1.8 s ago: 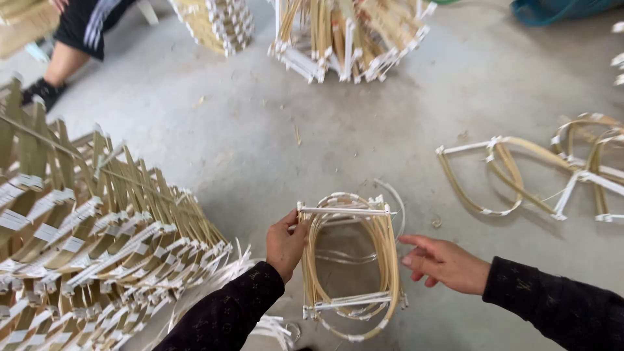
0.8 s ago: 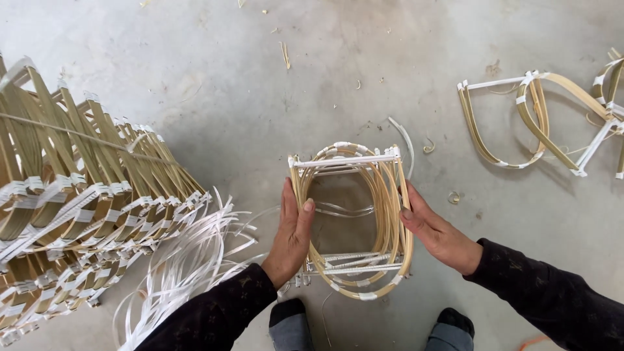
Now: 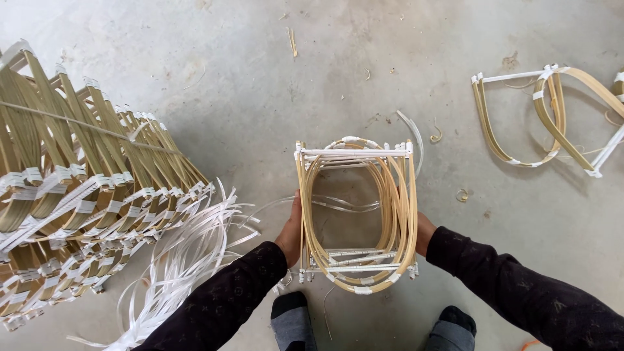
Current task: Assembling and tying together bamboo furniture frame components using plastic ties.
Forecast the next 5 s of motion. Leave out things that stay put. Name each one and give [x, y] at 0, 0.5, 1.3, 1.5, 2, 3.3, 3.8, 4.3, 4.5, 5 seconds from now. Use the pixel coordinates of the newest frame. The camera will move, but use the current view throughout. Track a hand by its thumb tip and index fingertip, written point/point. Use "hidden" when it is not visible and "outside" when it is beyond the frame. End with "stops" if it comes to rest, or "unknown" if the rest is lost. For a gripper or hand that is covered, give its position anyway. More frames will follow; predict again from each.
white plastic tie: [327, 200] [327, 200] [328, 198] [324, 197] [299, 197] [308, 214] [299, 225] [316, 218] [312, 210] [311, 193]
left hand: [295, 194]/[313, 200] [299, 194]/[316, 193] [305, 201]/[305, 198] [299, 205]/[296, 200] [244, 209]/[248, 204] [291, 221]/[298, 215] [305, 213]/[312, 208] [312, 216]/[319, 211] [311, 229]/[321, 214] [275, 204]/[285, 210]
right hand: [395, 206]/[386, 214] [405, 206]/[398, 213] [451, 131]/[436, 118] [457, 133]/[450, 111] [381, 226]/[382, 216] [338, 214]/[344, 212] [309, 221]/[291, 212] [320, 217]/[310, 199] [321, 210]/[320, 209] [344, 172]/[343, 179]

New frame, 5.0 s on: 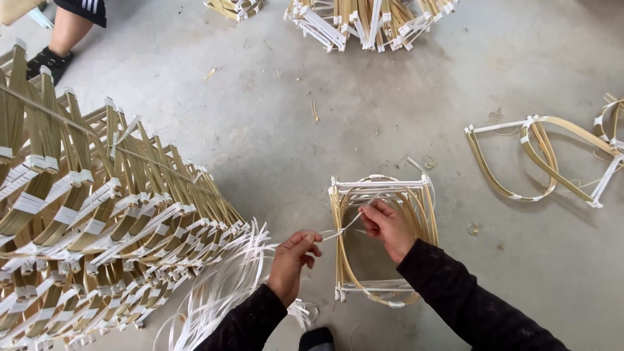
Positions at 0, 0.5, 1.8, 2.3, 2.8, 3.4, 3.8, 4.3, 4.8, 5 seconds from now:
white plastic tie: [340, 230] [338, 231] [339, 237] [341, 239] [339, 237] [342, 239] [356, 229] stops
white plastic tie: [427, 177] [427, 177] [427, 177] [427, 177] [427, 177] [427, 177] [427, 177] [422, 239] [446, 238] [423, 235]
left hand: [310, 242]/[318, 247] [313, 232]/[308, 246] [341, 234]/[341, 233] [337, 242]/[339, 236] [336, 242]/[332, 239] [333, 251]/[324, 250] [398, 243]/[399, 233] [370, 238]/[369, 232] [366, 240]/[359, 238] [380, 240]/[369, 248]
right hand: [367, 214]/[366, 220] [364, 207]/[367, 219] [354, 240]/[349, 228] [348, 236]/[347, 235] [349, 230]/[341, 229] [356, 225]/[356, 221] [458, 199]/[455, 185] [440, 235]/[442, 233] [478, 241]/[457, 227] [455, 235]/[444, 227]

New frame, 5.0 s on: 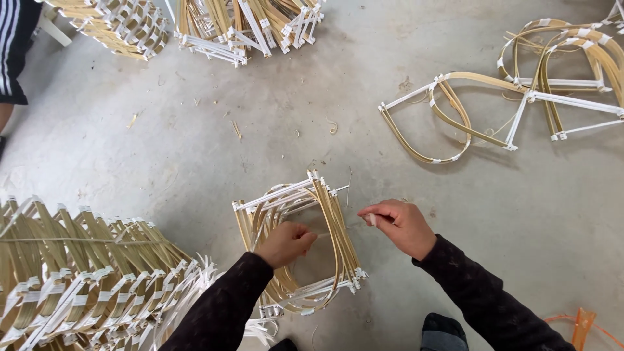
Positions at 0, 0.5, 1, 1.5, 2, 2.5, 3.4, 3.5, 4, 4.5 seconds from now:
white plastic tie: [351, 224] [349, 231] [358, 233] [353, 231] [350, 225] [347, 219] [352, 215] [354, 210] [357, 220] [354, 223]
left hand: [313, 239]/[306, 249] [348, 246]/[348, 228] [352, 243]/[356, 238] [349, 248]/[356, 240] [331, 235]/[340, 238] [334, 237]/[346, 248] [331, 219]/[334, 238] [345, 212]/[349, 226] [370, 216]/[371, 211] [347, 243]/[354, 237]
right hand: [371, 219]/[361, 213] [354, 236]/[347, 230] [362, 208]/[356, 195] [358, 225]/[357, 224] [354, 209]/[355, 218] [348, 202]/[344, 202] [375, 194]/[364, 202] [368, 214]/[361, 208] [363, 221]/[353, 217] [360, 219]/[353, 220]

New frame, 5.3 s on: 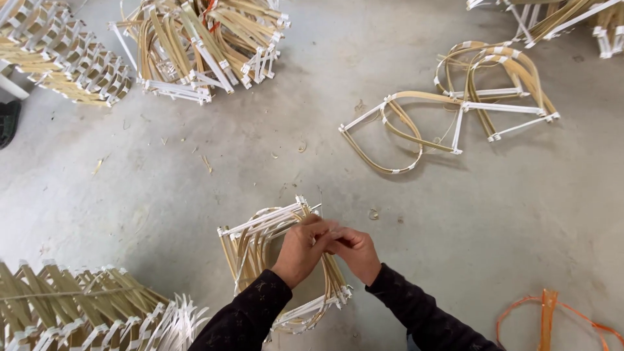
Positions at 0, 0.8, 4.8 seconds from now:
left hand: [333, 237]/[332, 224] [326, 237]/[326, 237] [167, 329]/[171, 330]
right hand: [331, 243]/[328, 239] [337, 228]/[336, 229] [417, 238]/[411, 233]

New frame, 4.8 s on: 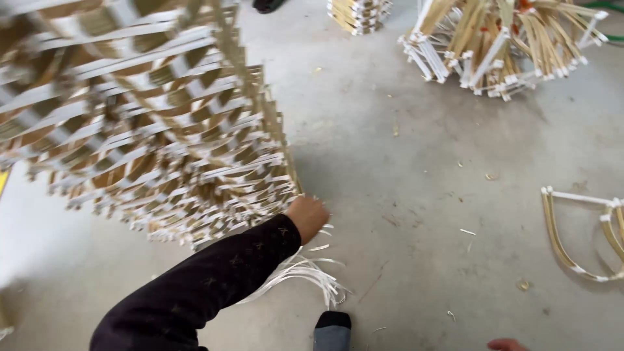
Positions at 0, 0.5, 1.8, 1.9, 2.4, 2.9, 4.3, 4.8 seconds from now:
pair of white plastic ties: hidden hidden [375, 295] [374, 293] [384, 273] [446, 335] [467, 259] [424, 271]
U-shaped bamboo frame with white crossbar: outside outside outside outside outside outside [447, 265] [434, 272]
left hand: [313, 221]/[312, 224] [320, 223]/[319, 221] [335, 238]/[339, 230] [333, 239]/[334, 236] [390, 259]/[389, 268] [364, 290]/[364, 293] [402, 239]/[410, 260] [399, 245]/[395, 259]
right hand: [530, 349]/[525, 339] [442, 305]/[433, 295] [388, 268]/[390, 271] [388, 268]/[389, 270] [402, 254]/[400, 258] outside [496, 256]/[476, 263] [451, 254]/[437, 261]

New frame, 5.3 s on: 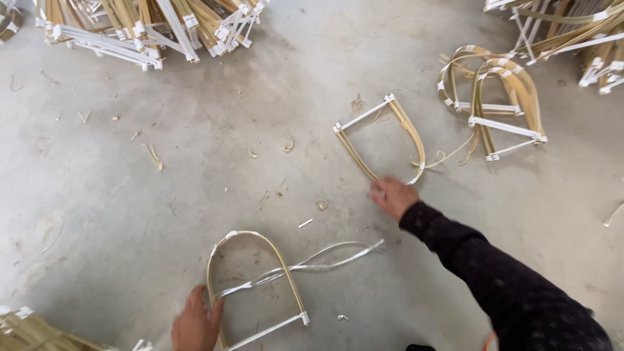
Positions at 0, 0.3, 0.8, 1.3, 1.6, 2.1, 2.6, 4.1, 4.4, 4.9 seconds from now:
U-shaped bamboo frame with white crossbar: [253, 290] [267, 285] stops
U-shaped bamboo frame with white crossbar: [382, 142] [346, 133] [244, 283] [259, 273] stops
U-shaped bamboo frame with white crossbar: [507, 96] [507, 96] [507, 96] [494, 84] [497, 96] [432, 202] [362, 175] [270, 281] stops
U-shaped bamboo frame with white crossbar: [509, 113] [509, 113] [509, 113] [509, 113] [509, 113] [444, 211] hidden [443, 213] [372, 169] [250, 289]
bunch of U-shaped bamboo frames: [473, 81] [473, 81] [473, 81] [473, 81] [473, 81] [396, 213] [383, 238] stops
left hand: [223, 298]/[202, 287] [235, 315]/[218, 294] [190, 304]/[207, 300] [203, 288]/[202, 291] [184, 301]/[187, 305] [209, 299]/[213, 298] [191, 302]/[195, 293] [235, 315]/[222, 300] [220, 312]/[215, 299] [226, 308]/[215, 291]
right hand: [374, 197]/[377, 191] [349, 174]/[350, 164] [297, 262]/[297, 259] [452, 116]/[491, 91] [449, 111]/[491, 90] [433, 243]/[425, 229] [425, 211]/[417, 191] [424, 240]/[427, 227] [389, 240]/[384, 231] [342, 265]/[351, 249]

